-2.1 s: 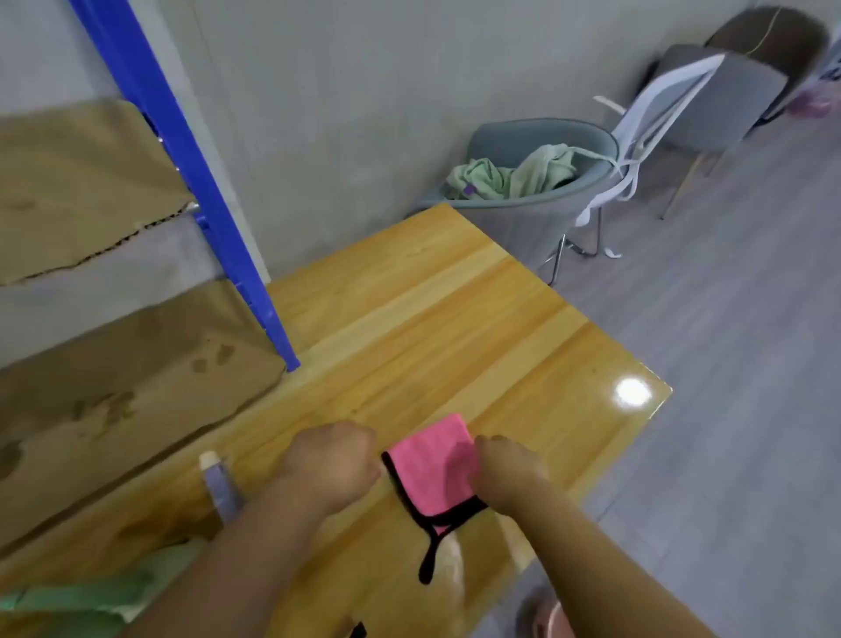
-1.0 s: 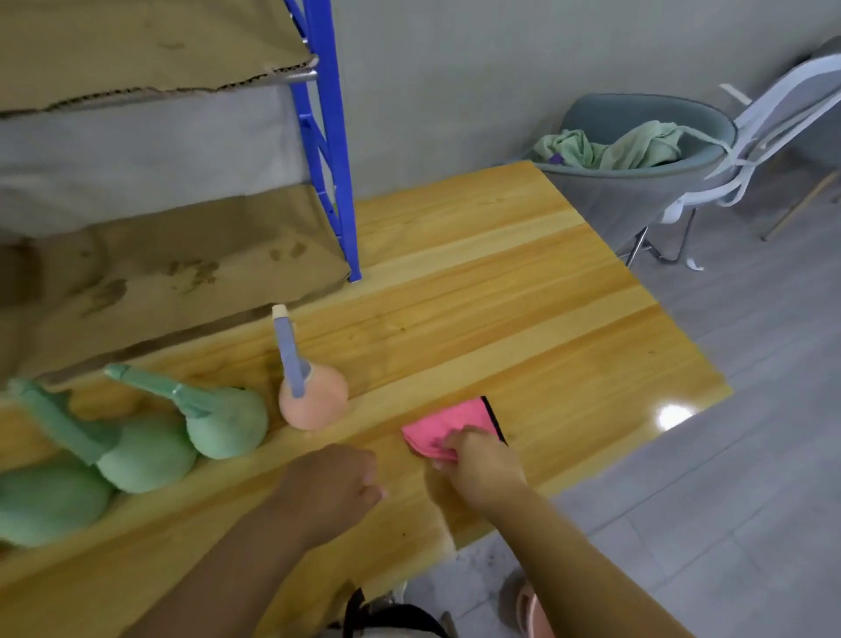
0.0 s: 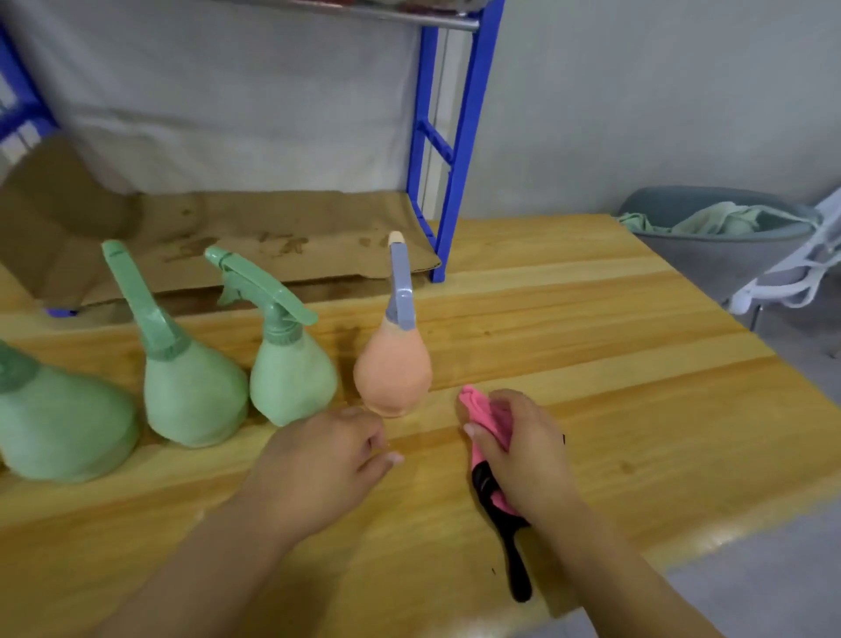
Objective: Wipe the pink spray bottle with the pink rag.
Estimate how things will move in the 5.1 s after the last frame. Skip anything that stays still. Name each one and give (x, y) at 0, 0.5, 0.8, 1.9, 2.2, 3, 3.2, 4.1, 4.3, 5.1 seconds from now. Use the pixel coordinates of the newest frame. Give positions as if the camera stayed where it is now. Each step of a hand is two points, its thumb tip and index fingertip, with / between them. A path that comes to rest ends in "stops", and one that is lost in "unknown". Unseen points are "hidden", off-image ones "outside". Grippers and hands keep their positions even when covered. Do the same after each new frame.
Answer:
pink rag with black trim: (489, 447) (505, 459) (535, 413) (477, 468) (415, 420) (418, 429) (437, 487) (422, 460) (368, 471) (401, 457)
pink spray bottle: (394, 355) (394, 355) (404, 353) (364, 480) (365, 481) (365, 487) (360, 483) (330, 477) (319, 485) (334, 478)
left hand: (408, 446)/(384, 445) (400, 408)/(384, 359) (411, 347)/(365, 282) (359, 455)/(370, 430) (353, 454)/(367, 433) (349, 457)/(369, 440) (324, 455)/(340, 426) (305, 428)/(316, 399) (302, 443)/(316, 397) (334, 418)/(326, 405)
right hand: (465, 422)/(488, 390) (499, 424)/(497, 398) (529, 385)/(525, 353) (460, 398)/(444, 348) (375, 382)/(348, 334) (382, 382)/(354, 341) (402, 441)/(369, 396) (397, 424)/(403, 373) (355, 447)/(356, 407) (386, 416)/(389, 395)

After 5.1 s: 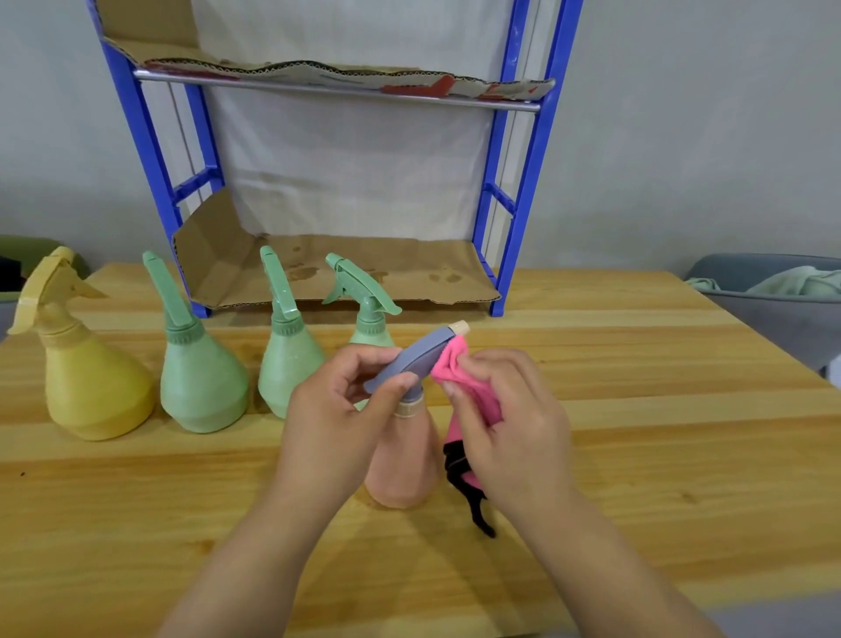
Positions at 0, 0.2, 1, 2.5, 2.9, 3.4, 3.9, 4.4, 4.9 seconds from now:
pink rag with black trim: (464, 414) (473, 440) (492, 439) (490, 477) (417, 437) (385, 459) (436, 453) (449, 459) (466, 480)
pink spray bottle: (403, 439) (405, 439) (402, 438) (411, 434) (386, 442) (407, 404) (396, 430) (400, 428) (403, 459)
left hand: (414, 373)/(411, 355) (418, 372)/(413, 354) (405, 371)/(413, 346) (390, 387)/(402, 346) (379, 385)/(391, 346) (385, 385)/(398, 346) (399, 378)/(400, 357) (391, 365)/(400, 341) (382, 373)/(402, 330)
right hand: (454, 377)/(457, 363) (460, 388)/(469, 383) (465, 374)/(452, 354) (467, 424)/(466, 381) (405, 404)/(405, 392) (387, 437)/(379, 427) (430, 386)/(427, 371) (431, 386)/(426, 371) (432, 420)/(423, 393)

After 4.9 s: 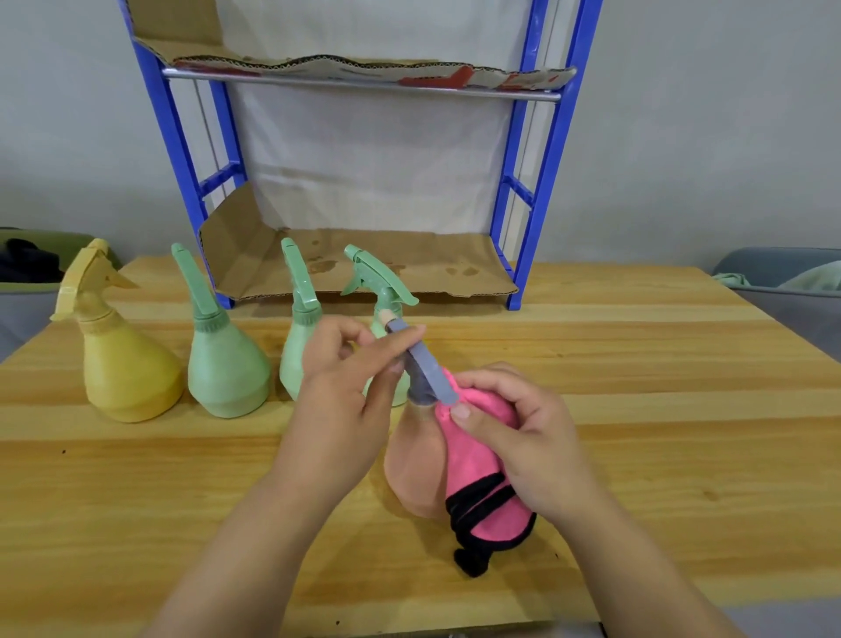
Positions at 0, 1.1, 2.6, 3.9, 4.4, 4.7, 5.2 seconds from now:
pink rag with black trim: (481, 467) (419, 494) (389, 503) (403, 483) (407, 464) (422, 458) (418, 468)
pink spray bottle: (419, 445) (388, 469) (365, 446) (367, 448) (361, 420) (373, 409) (371, 413)
left hand: (399, 361)/(420, 318) (415, 406)/(410, 363) (386, 443)/(377, 400) (388, 490)/(357, 422) (369, 470)/(353, 390) (358, 451)/(362, 398) (369, 481)/(363, 396)
right hand: (448, 408)/(439, 381) (437, 420)/(410, 402) (394, 453)/(392, 396) (407, 434)/(386, 404) (392, 422)/(389, 355) (411, 411)/(400, 353) (403, 424)/(409, 345)

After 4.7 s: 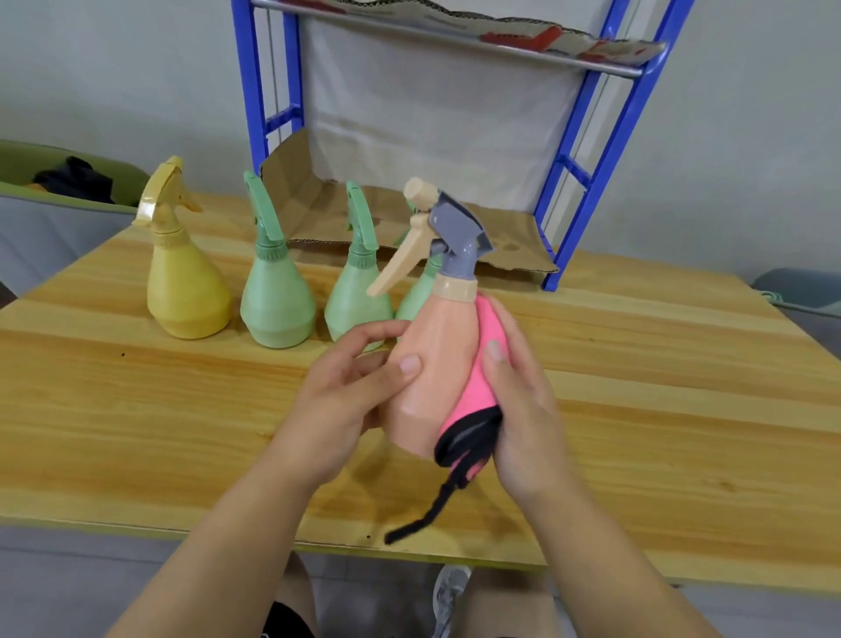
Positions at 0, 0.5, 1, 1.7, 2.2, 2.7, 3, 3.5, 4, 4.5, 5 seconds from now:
pink rag with black trim: (478, 392) (475, 399) (470, 390) (481, 382) (506, 385) (528, 382) (514, 392) (529, 385) (484, 383) (511, 367) (524, 363)
pink spray bottle: (436, 342) (438, 343) (445, 330) (456, 321) (475, 332) (482, 335) (486, 346) (481, 343) (440, 293) (469, 291) (465, 289)
left hand: (424, 374)/(421, 335) (439, 397)/(424, 331) (443, 378)/(421, 315) (466, 358)/(444, 297) (459, 332)/(463, 309) (477, 372)/(474, 314) (474, 361)/(486, 324) (497, 393)/(488, 322) (454, 317)/(436, 284) (472, 328)/(465, 278) (486, 363)/(445, 280)
right hand: (474, 347)/(469, 294) (468, 356)/(478, 288) (479, 339)/(491, 274) (484, 332)/(503, 263) (511, 328)/(516, 271) (511, 314)/(501, 278) (525, 333)/(516, 283) (510, 313)/(480, 285) (496, 331)/(482, 279) (523, 322)/(501, 288) (532, 308)/(497, 279)

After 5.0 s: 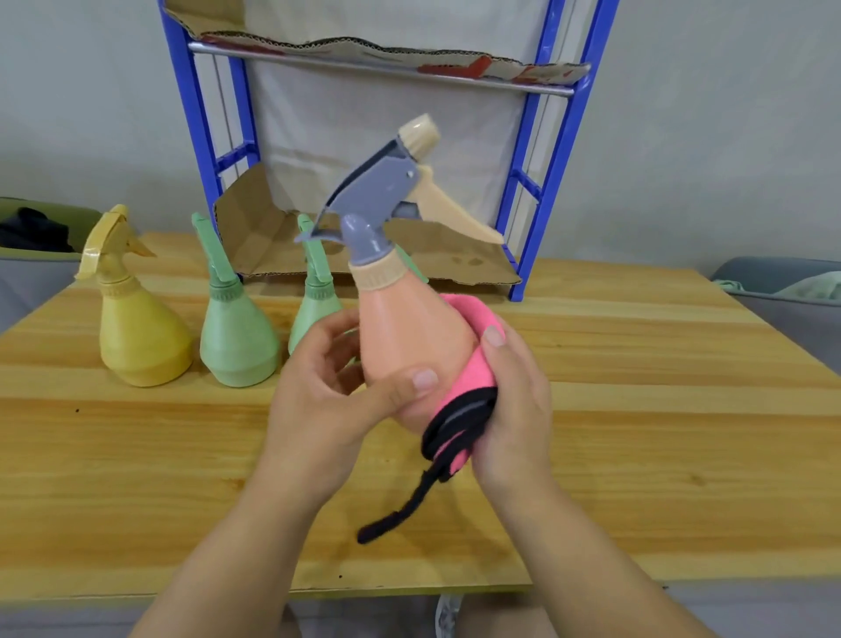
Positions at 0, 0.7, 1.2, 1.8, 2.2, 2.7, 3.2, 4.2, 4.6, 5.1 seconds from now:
pink rag with black trim: (472, 385) (442, 397) (452, 392) (455, 380) (437, 378) (452, 380) (449, 379) (486, 372) (464, 422) (546, 437)
pink spray bottle: (405, 318) (393, 308) (409, 308) (399, 299) (379, 302) (403, 302) (375, 308) (402, 296) (400, 309) (462, 365)
left hand: (427, 392)/(389, 310) (421, 368)/(411, 298) (395, 343)/(390, 299) (408, 339)/(390, 285) (413, 352)/(398, 296) (400, 330)/(409, 299) (397, 356)/(385, 309) (407, 349)/(421, 298) (407, 355)/(402, 305) (468, 397)/(438, 350)
right hand: (473, 331)/(439, 305) (449, 344)/(443, 286) (458, 334)/(451, 299) (452, 315)/(436, 298) (421, 349)/(445, 292) (460, 312)/(437, 306) (447, 325)/(426, 285) (483, 315)/(439, 296) (468, 351)/(437, 356) (520, 393)/(524, 390)

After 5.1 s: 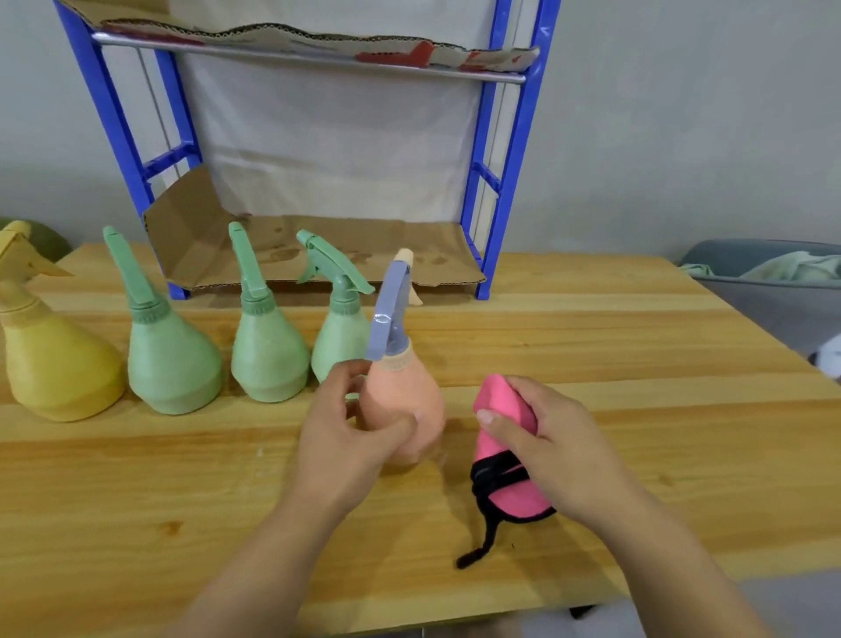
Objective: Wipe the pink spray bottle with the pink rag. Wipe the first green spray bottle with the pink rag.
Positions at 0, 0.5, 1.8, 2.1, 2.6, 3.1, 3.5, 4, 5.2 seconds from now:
pink rag with black trim: (503, 454) (540, 452) (524, 441) (480, 416) (478, 396) (423, 402) (356, 331) (326, 366) (375, 379)
pink spray bottle: (399, 388) (443, 384) (470, 321) stops
green spray bottle: (343, 332) (343, 332) (343, 332) (351, 340) (361, 347) (318, 409) (312, 419) (309, 425) (306, 414)
left hand: (420, 415)/(385, 366) (456, 413)/(420, 369) (407, 379)/(385, 373) (357, 323)/(321, 300) (359, 298)/(345, 296) (321, 373)/(324, 351) (316, 391)/(314, 357) (309, 393)/(315, 359) (289, 344)/(307, 329)
right hand: (474, 408)/(481, 402) (510, 406)/(518, 366) (513, 394)/(495, 358) (430, 367)/(448, 330) (451, 344)/(452, 315) (388, 362)/(391, 335) (331, 284)/(316, 255) (302, 374)/(270, 350) (350, 337)/(351, 302)

